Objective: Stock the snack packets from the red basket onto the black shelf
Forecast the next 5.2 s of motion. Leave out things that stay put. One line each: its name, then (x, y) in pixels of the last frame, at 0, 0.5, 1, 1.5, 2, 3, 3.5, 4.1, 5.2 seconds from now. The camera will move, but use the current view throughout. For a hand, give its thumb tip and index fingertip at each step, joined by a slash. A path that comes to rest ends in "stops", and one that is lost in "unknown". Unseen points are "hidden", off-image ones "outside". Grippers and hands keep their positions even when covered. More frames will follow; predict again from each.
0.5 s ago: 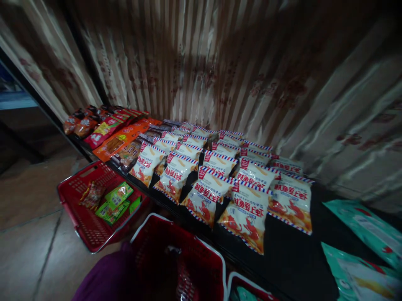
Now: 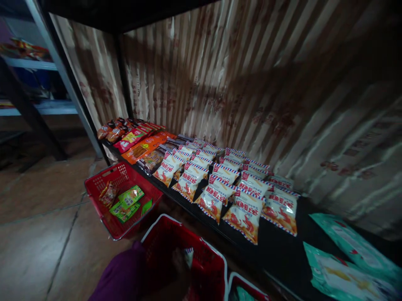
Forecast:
white shrimp snack packet with striped edges: hidden (215, 278) outside outside hidden hidden outside hidden hidden

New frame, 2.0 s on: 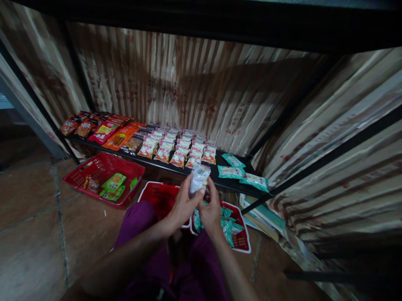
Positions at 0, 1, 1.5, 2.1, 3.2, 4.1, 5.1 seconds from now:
white shrimp snack packet with striped edges: (200, 180) (194, 201) (191, 187) (191, 194) (195, 195) (194, 196) (200, 191)
left hand: (200, 190)/(194, 175) (187, 193)/(189, 191) (176, 182)/(175, 180) (180, 173)/(181, 180) (198, 197)/(192, 186) (193, 198)/(190, 191) (191, 203)/(186, 194)
right hand: (198, 191)/(208, 177) (206, 183)/(208, 185) (199, 199)/(202, 201) (191, 215)/(193, 215) (190, 213)/(192, 212) (190, 213)/(192, 212) (199, 212)/(203, 210)

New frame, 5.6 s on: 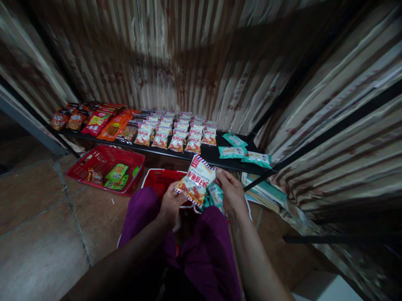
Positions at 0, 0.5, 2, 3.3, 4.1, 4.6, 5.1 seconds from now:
white shrimp snack packet with striped edges: (197, 181) (197, 182) (193, 183) (195, 179) (190, 188) (192, 194) (198, 190)
left hand: (189, 191)/(182, 183) (191, 196)/(185, 188) (184, 160)/(185, 161) (188, 165)/(185, 162) (189, 165)/(187, 169) (191, 169)/(190, 172) (197, 190)/(197, 179)
right hand: (217, 170)/(215, 169) (214, 163)/(214, 164) (208, 193)/(209, 192) (193, 204)/(188, 206) (209, 184)/(210, 178) (208, 173)/(207, 175) (214, 172)/(214, 176)

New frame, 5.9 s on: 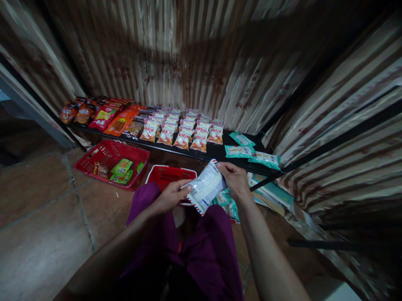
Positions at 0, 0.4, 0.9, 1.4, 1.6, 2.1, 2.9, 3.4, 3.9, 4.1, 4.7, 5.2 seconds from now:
white shrimp snack packet with striped edges: (205, 186) (204, 185) (197, 177) (198, 179) (195, 174) (194, 173) (192, 177) (189, 178) (196, 175) (198, 178) stops
left hand: (194, 188)/(198, 183) (194, 186)/(198, 188) (185, 181)/(187, 180) (187, 184)/(188, 184) (186, 180)/(187, 181) (187, 181)/(186, 180) (188, 178)/(189, 179) (189, 179)/(187, 179) (186, 179)/(191, 179) (187, 183)/(194, 182) (189, 180)/(191, 181) (193, 186)/(191, 181)
right hand: (216, 165)/(215, 166) (214, 162)/(213, 165) (215, 167)/(215, 171) (213, 165)/(212, 169) (206, 174)/(203, 174) (200, 180)/(198, 175) (201, 184)/(201, 176) (203, 190)/(197, 182) (193, 194)/(201, 176) (195, 192)/(199, 179) (206, 188)/(202, 185) (204, 190)/(200, 186)

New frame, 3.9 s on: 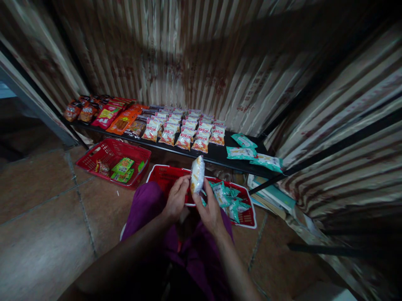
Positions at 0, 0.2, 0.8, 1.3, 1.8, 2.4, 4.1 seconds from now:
white shrimp snack packet with striped edges: (197, 175) (199, 178) (201, 180) (200, 179) (205, 190) (206, 196) (194, 190)
left hand: (188, 179)/(192, 178) (188, 183)/(196, 182) (191, 180)/(192, 181) (195, 186)/(192, 180) (193, 195)/(199, 187) (194, 199)/(196, 193) (195, 193)/(192, 187)
right hand: (194, 194)/(202, 176) (196, 191)/(200, 179) (208, 188)/(203, 185) (206, 190)/(201, 186) (212, 178)/(213, 174) (214, 173)/(214, 177) (208, 188)/(204, 184)

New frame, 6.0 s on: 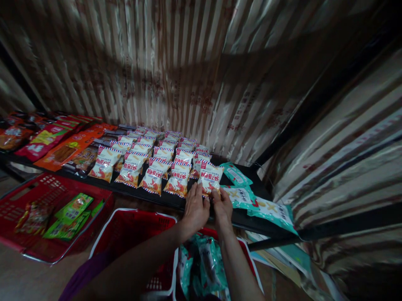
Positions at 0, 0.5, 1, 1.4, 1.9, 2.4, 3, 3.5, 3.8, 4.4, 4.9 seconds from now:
white shrimp snack packet with striped edges: (209, 179) (203, 175) (202, 176) (202, 175) (201, 176) (200, 177) (201, 173) stops
left hand: (209, 201)/(204, 185) (206, 199)/(203, 185) (203, 201)/(202, 185) (202, 202)/(202, 185) (201, 203)/(198, 186) (198, 197)/(200, 184) (169, 154)/(167, 146) (168, 158)/(165, 146) (169, 159)/(165, 146) (164, 156)/(164, 146) (156, 154)/(163, 148)
right hand: (214, 189)/(216, 186) (208, 182)/(210, 180) (207, 184)/(208, 182) (207, 185)/(207, 182) (204, 185)/(208, 179) (204, 182)/(208, 175) (171, 142)/(171, 140) (167, 146)/(166, 150) (167, 148)/(167, 150) (165, 147)/(164, 143) (151, 186)/(156, 173)

